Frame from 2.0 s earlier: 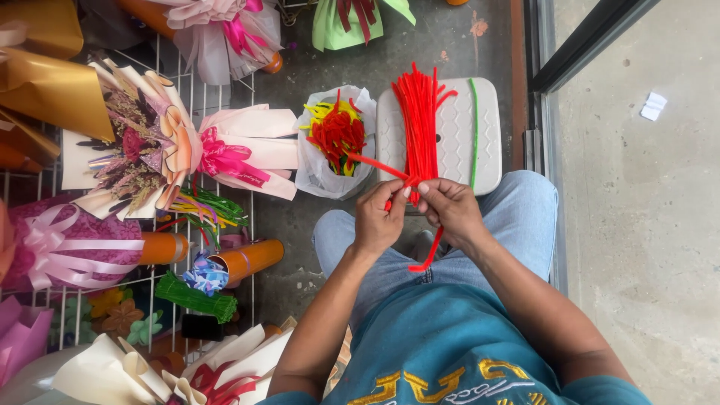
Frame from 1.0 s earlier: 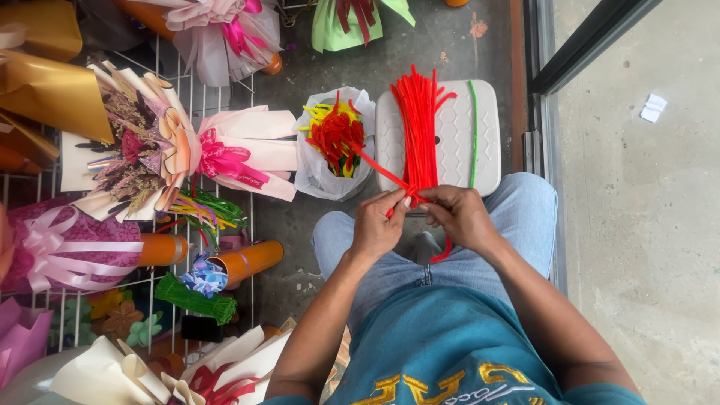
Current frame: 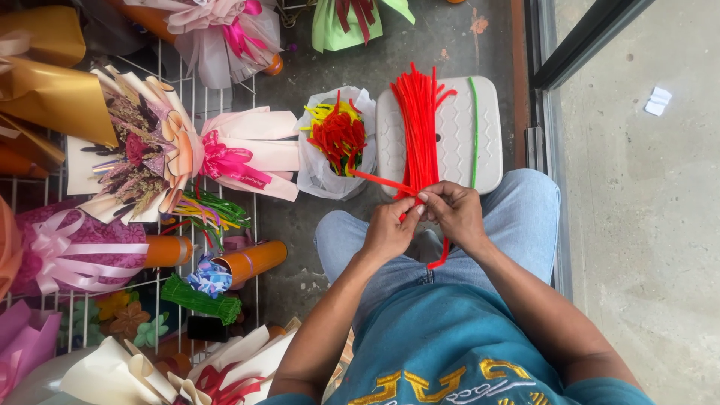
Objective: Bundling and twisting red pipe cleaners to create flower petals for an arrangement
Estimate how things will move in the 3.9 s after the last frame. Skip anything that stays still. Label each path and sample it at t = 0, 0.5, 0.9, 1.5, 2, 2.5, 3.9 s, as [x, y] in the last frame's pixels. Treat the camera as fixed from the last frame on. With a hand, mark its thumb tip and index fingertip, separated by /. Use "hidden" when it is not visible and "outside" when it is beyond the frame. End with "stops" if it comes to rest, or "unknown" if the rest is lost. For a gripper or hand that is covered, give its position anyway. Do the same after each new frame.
small twisted bunch of red pipe cleaners: [416, 198] [422, 199] [439, 199] [417, 211] [416, 212] [419, 212] [412, 185]
left hand: [423, 210]/[426, 213] [430, 211]/[425, 234] [393, 194]/[404, 190] [411, 188]/[411, 181] [417, 195]/[416, 190] [408, 200]/[414, 180] [366, 175]/[367, 180]
right hand: [421, 194]/[421, 192] [422, 194]/[421, 198] [443, 188]/[442, 193] [419, 213]/[418, 207] [422, 217]/[417, 211] [425, 218]/[419, 216] [436, 195]/[432, 189]

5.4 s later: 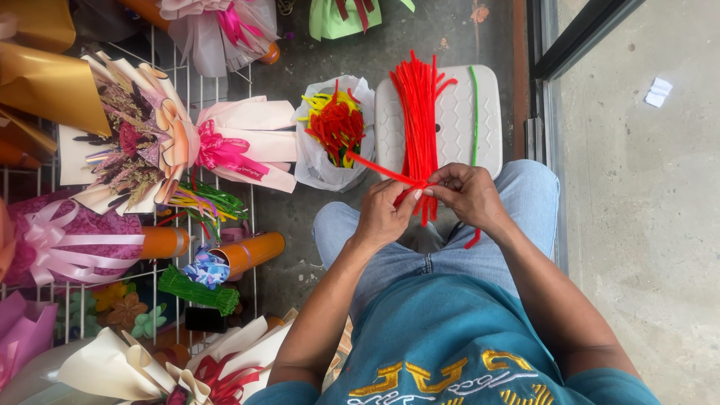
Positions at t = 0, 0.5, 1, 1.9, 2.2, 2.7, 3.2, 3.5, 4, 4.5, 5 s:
small twisted bunch of red pipe cleaners: [420, 188] [419, 188] [420, 190] [405, 200] [422, 215] [436, 224] [434, 228] [435, 228] [449, 209] [448, 183] [451, 171]
left hand: [423, 190]/[421, 194] [419, 193]/[421, 193] [421, 196]/[420, 203] [405, 203]/[403, 220] [424, 224]/[418, 240] [429, 239]/[421, 252] [424, 247]/[417, 257] [425, 247]/[418, 258] [442, 228]/[446, 231] [436, 192]/[435, 220] [440, 193]/[437, 207]
right hand: [428, 194]/[430, 183] [430, 193]/[427, 184] [427, 195]/[423, 187] [484, 168]/[475, 166] [477, 171]/[465, 146] [448, 160]/[437, 160] [430, 175]/[414, 178] [428, 174]/[415, 181] [481, 131]/[469, 138] [455, 170]/[434, 152] [441, 171]/[428, 177]

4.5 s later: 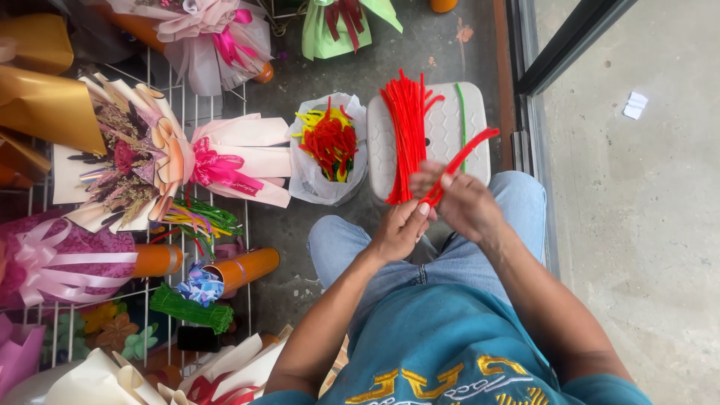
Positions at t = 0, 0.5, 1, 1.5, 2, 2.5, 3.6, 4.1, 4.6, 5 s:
small twisted bunch of red pipe cleaners: [436, 194] [439, 182] [437, 186] [422, 195] [422, 198] [413, 193] [430, 204] [417, 192] [423, 207] [423, 207]
left hand: [425, 203]/[424, 229] [429, 203]/[426, 217] [426, 208]/[431, 214] [409, 211]/[416, 211] [410, 208]/[411, 212] [419, 213]/[413, 224] [424, 213]/[425, 208] [420, 199]/[419, 198] [419, 213]/[422, 225] [420, 206]/[426, 212]
right hand: [442, 180]/[422, 164] [429, 182]/[417, 188] [426, 191]/[414, 196] [418, 195]/[415, 208] [422, 196]/[428, 219] [416, 190]/[434, 206] [428, 199]/[440, 215] [417, 192]/[411, 189] [411, 187]/[410, 196] [410, 189]/[405, 198]

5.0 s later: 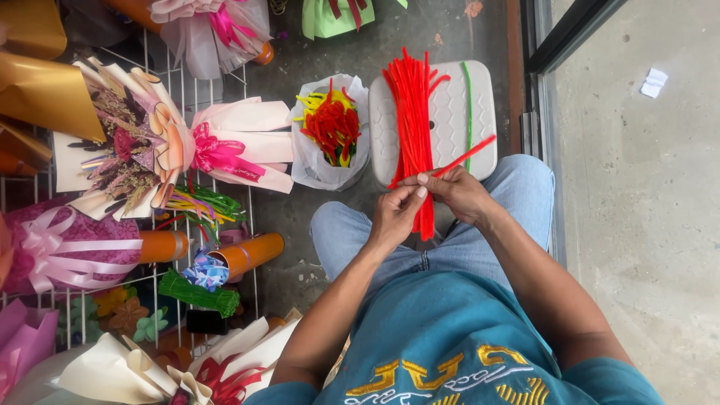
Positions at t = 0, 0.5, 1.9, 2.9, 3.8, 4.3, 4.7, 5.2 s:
right hand: [412, 175]/[407, 184] [420, 162]/[412, 174] [420, 180]/[420, 173] [421, 189]/[421, 187] [428, 188]/[429, 189] stops

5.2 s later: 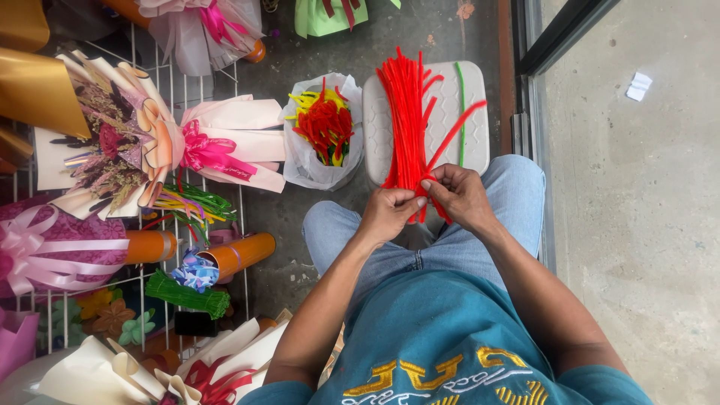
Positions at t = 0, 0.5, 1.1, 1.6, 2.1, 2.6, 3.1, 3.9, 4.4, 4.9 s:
left hand: [421, 200]/[421, 199] [420, 202]/[421, 203] [423, 193]/[426, 214] [417, 195]/[417, 206] [421, 202]/[422, 211] [416, 200]/[420, 203] [419, 204]/[418, 203] [422, 213]/[416, 224] [425, 189]/[430, 196] [429, 198]/[430, 203]
right hand: [421, 184]/[423, 184] [423, 176]/[426, 183] [437, 162]/[434, 175] [420, 177]/[421, 171] [422, 182]/[420, 186] [420, 192]/[422, 195] [419, 194]/[419, 194] [425, 176]/[425, 191] [419, 170]/[416, 180] [418, 183]/[413, 188]

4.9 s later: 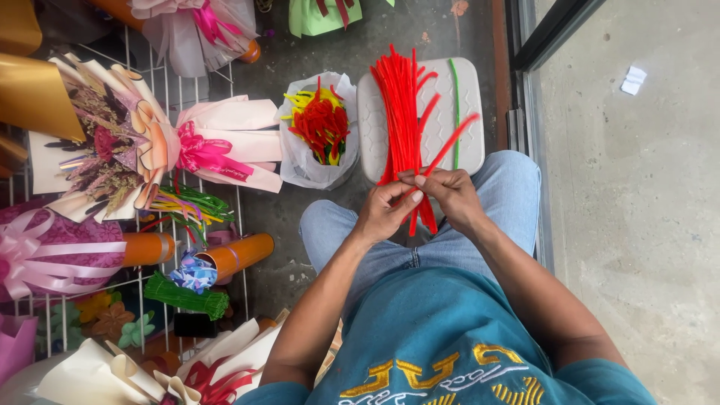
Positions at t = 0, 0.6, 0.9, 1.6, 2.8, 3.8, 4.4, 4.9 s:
small twisted bunch of red pipe cleaners: [419, 189] [407, 186] [409, 182] [405, 183] [404, 180] stops
left hand: [423, 194]/[424, 200] [403, 175]/[409, 175] [408, 170]/[411, 170] [402, 170]/[404, 182] [408, 168]/[406, 174] [395, 157]/[399, 166] [395, 157]/[395, 170] [403, 171]/[400, 170]
right hand: [411, 179]/[406, 185] [413, 196]/[410, 192] [413, 198]/[414, 195] [415, 192]/[417, 193] [417, 187]/[419, 201] [403, 183]/[401, 191] [406, 190]/[406, 202] [409, 181]/[408, 195]

